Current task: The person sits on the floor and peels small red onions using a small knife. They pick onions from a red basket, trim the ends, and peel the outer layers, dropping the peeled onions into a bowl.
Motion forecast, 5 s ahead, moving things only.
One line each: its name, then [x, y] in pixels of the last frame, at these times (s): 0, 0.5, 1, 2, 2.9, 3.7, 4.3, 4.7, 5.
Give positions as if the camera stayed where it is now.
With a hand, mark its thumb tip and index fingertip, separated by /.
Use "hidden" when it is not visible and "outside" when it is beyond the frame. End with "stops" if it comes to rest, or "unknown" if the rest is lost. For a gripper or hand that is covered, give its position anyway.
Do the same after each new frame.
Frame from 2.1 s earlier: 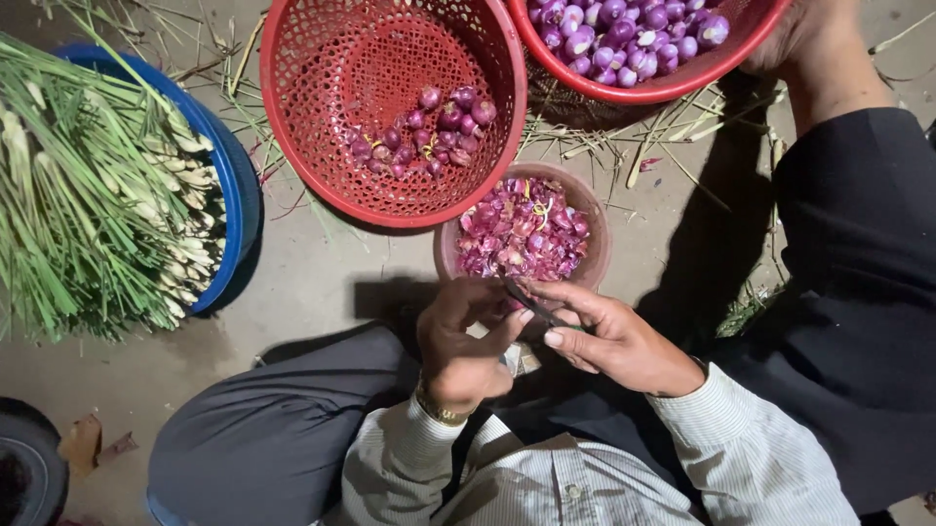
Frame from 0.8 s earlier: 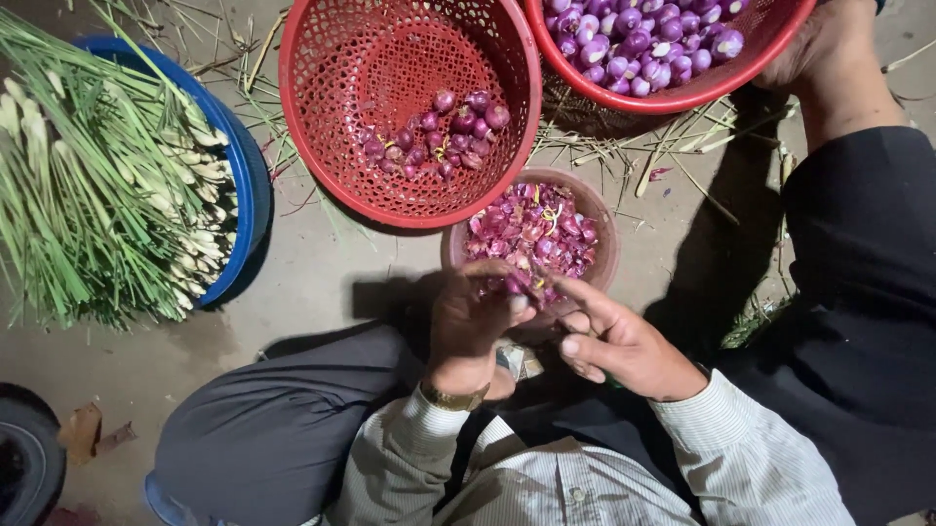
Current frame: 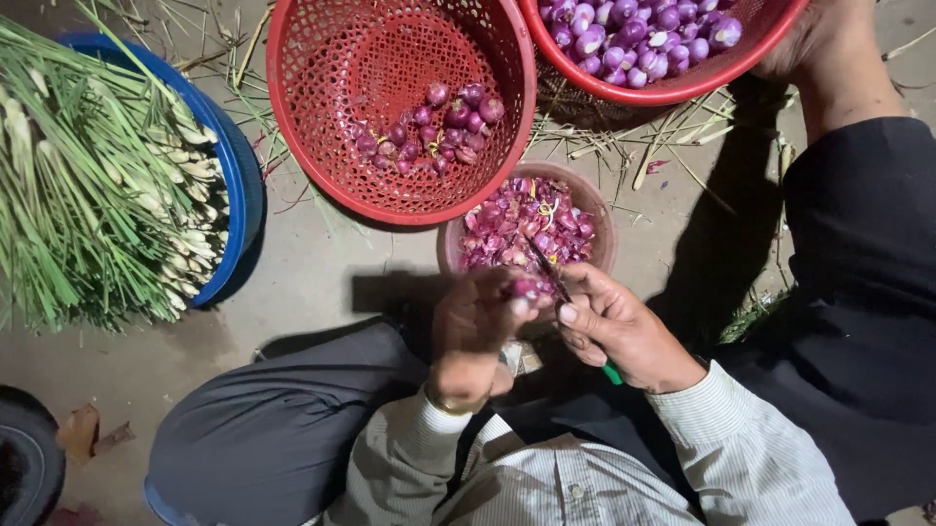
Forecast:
small knife with green handle: [570, 308] [570, 322] [569, 325] [575, 319] [589, 282] [584, 263] [579, 285] [569, 317] [558, 321]
small red onion: hidden hidden hidden hidden hidden hidden [463, 173] [524, 280] [509, 289]
left hand: [526, 299]/[517, 275] [521, 296]/[509, 269] [521, 295]/[511, 283] [527, 305]/[517, 272] [509, 288]/[515, 263] [422, 171]/[404, 159] [461, 165]/[461, 146] [526, 292]/[515, 266] [519, 302]/[507, 268]
right hand: [564, 309]/[551, 273] [567, 336]/[550, 266] [574, 334]/[549, 270] [580, 321]/[555, 258] [592, 273]/[577, 223] [549, 281]/[569, 215] [562, 283]/[555, 230] [573, 323]/[548, 273] [562, 342]/[538, 278]

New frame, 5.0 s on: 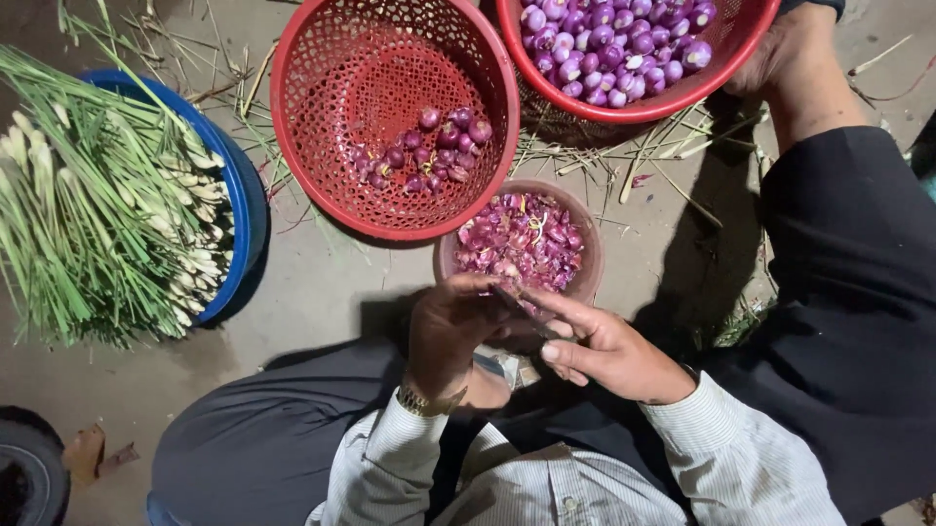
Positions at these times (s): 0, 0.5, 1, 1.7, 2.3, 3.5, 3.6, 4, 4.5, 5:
small knife with green handle: [546, 329] [548, 325] [567, 312] [551, 327] [565, 318] [558, 316] [560, 314] [549, 320] [557, 329] [561, 326]
small red onion: [499, 300] [505, 298] [510, 297] [503, 301] [511, 294] [519, 299] [515, 294] [510, 299] [518, 297] [518, 297]
right hand: [549, 350]/[525, 288] [548, 340]/[525, 289] [562, 316]/[550, 255] [553, 347]/[531, 286] [557, 314]/[545, 253] [558, 324]/[543, 274] [560, 327]/[548, 271] [546, 341]/[526, 285] [558, 341]/[537, 284] [560, 335]/[540, 284]

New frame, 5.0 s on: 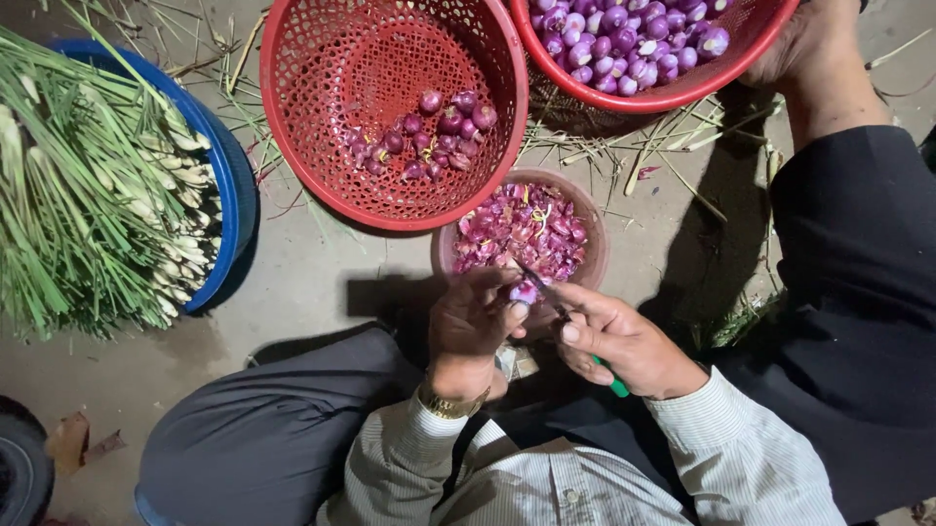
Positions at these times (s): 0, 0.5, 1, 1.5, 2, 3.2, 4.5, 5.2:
small knife with green handle: [569, 323] [568, 319] [584, 301] [570, 322] [555, 318] [570, 310] [565, 320] [572, 314]
left hand: [524, 304]/[510, 273] [514, 299]/[510, 278] [505, 289]/[507, 268] [514, 288]/[497, 265] [541, 308]/[514, 300] [510, 288]/[501, 277] [521, 297]/[505, 281] [519, 287]/[518, 274]
right hand: [568, 333]/[548, 280] [567, 329]/[554, 278] [580, 300]/[572, 249] [559, 330]/[546, 256] [556, 337]/[535, 281] [566, 322]/[548, 266] [560, 330]/[539, 275] [562, 315]/[544, 260]

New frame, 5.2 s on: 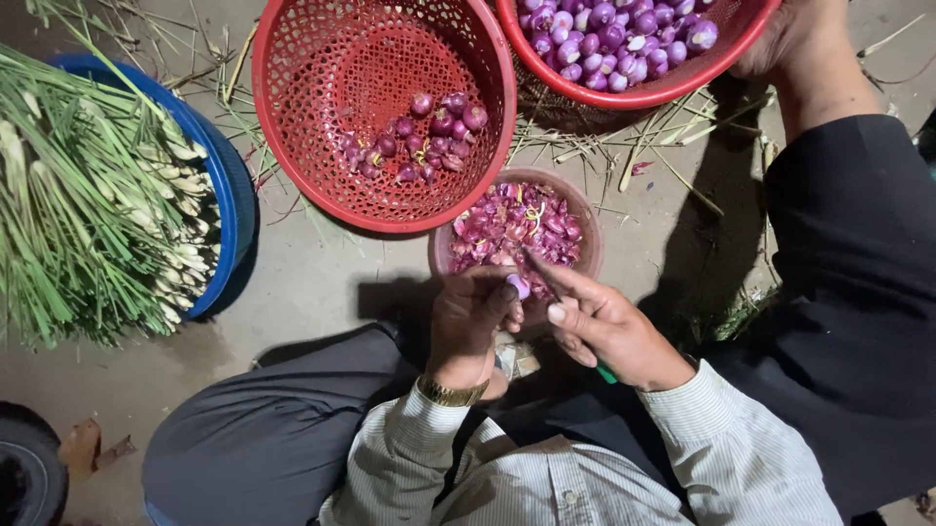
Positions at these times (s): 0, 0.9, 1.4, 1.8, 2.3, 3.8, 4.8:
small knife with green handle: [565, 311] [598, 274] [568, 263] [581, 286] [626, 484] [557, 429] [569, 338]
small red onion: hidden hidden hidden [501, 203] [539, 421] [504, 402] [487, 300]
left hand: [512, 286]/[511, 272] [440, 110]/[421, 95] [413, 117]/[402, 107] [485, 199]/[481, 155] [559, 460]/[535, 389] [532, 424]/[499, 396] [487, 316]/[471, 285]
right hand: [555, 312]/[536, 258] [585, 257]/[571, 268] [552, 279]/[542, 231] [590, 269]/[567, 215] [623, 488]/[594, 404] [570, 453]/[532, 397] [565, 339]/[550, 293]

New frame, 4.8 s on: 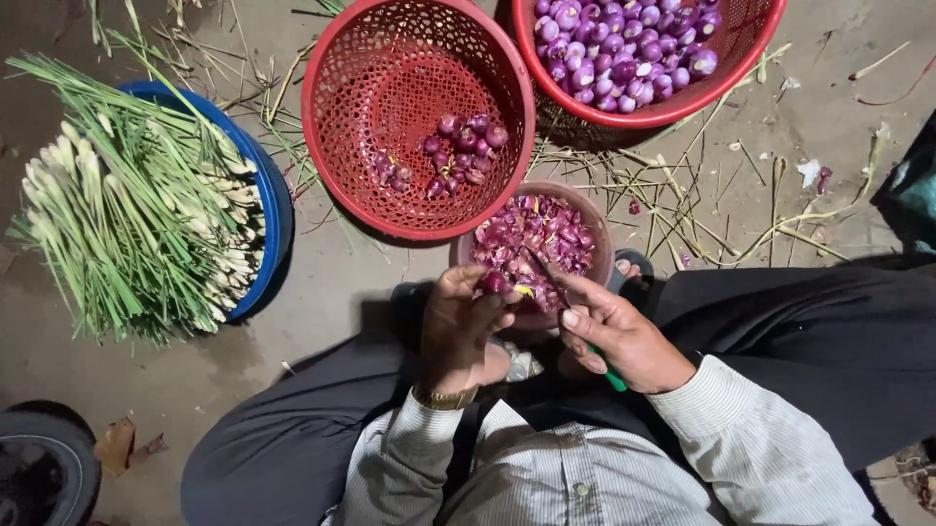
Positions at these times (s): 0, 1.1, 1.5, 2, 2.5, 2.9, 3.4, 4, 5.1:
small knife with green handle: [573, 317] [553, 325] [556, 326] [561, 324] [567, 313] [558, 308] [554, 325] [557, 313] [555, 313]
small red onion: [496, 283] [513, 301] [519, 303] [511, 289] [506, 284] [515, 293] stops
left hand: [496, 298]/[480, 270] [535, 299]/[512, 293] [542, 304]/[521, 294] [499, 297]/[495, 269] [500, 292]/[489, 271] [512, 308]/[502, 282] stops
right hand: [570, 317]/[555, 275] [545, 331]/[533, 291] [545, 327]/[532, 290] [546, 310]/[537, 275] [565, 311]/[547, 256] [559, 304]/[543, 263] [559, 327]/[537, 278] [561, 313]/[543, 274] [554, 309]/[540, 273]

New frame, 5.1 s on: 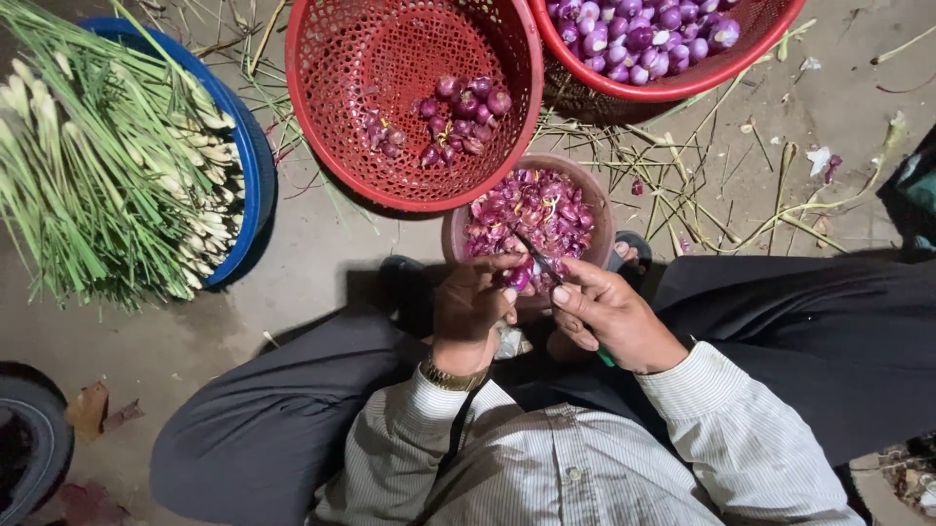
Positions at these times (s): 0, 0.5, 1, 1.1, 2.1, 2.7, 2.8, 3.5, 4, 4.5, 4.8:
small knife with green handle: [563, 297] [570, 286] [576, 278] [572, 288] [573, 291] [555, 301] [552, 295] [569, 302] [552, 303] [555, 299] [571, 275]
small red onion: [518, 278] [513, 272] [505, 264] [503, 263] [518, 271] [512, 275] [522, 279] [529, 278] [518, 277] [518, 270] [507, 261]
left hand: [515, 289]/[510, 259] [512, 285]/[510, 253] [498, 282]/[496, 245] [499, 274]/[496, 245] [523, 286]/[509, 260] [520, 288]/[500, 269] [521, 287]/[501, 266] [542, 294]/[518, 267] [538, 284]/[509, 270] [520, 280]/[505, 264] [498, 263]/[499, 244]
right hand: [562, 292]/[550, 254] [566, 281]/[556, 242] [568, 270]/[562, 229] [562, 279]/[553, 227] [567, 292]/[554, 248] [551, 318]/[535, 257] [556, 310]/[542, 251] [561, 301]/[547, 252] [551, 316]/[534, 265] [551, 300]/[539, 263] [570, 263]/[560, 219]

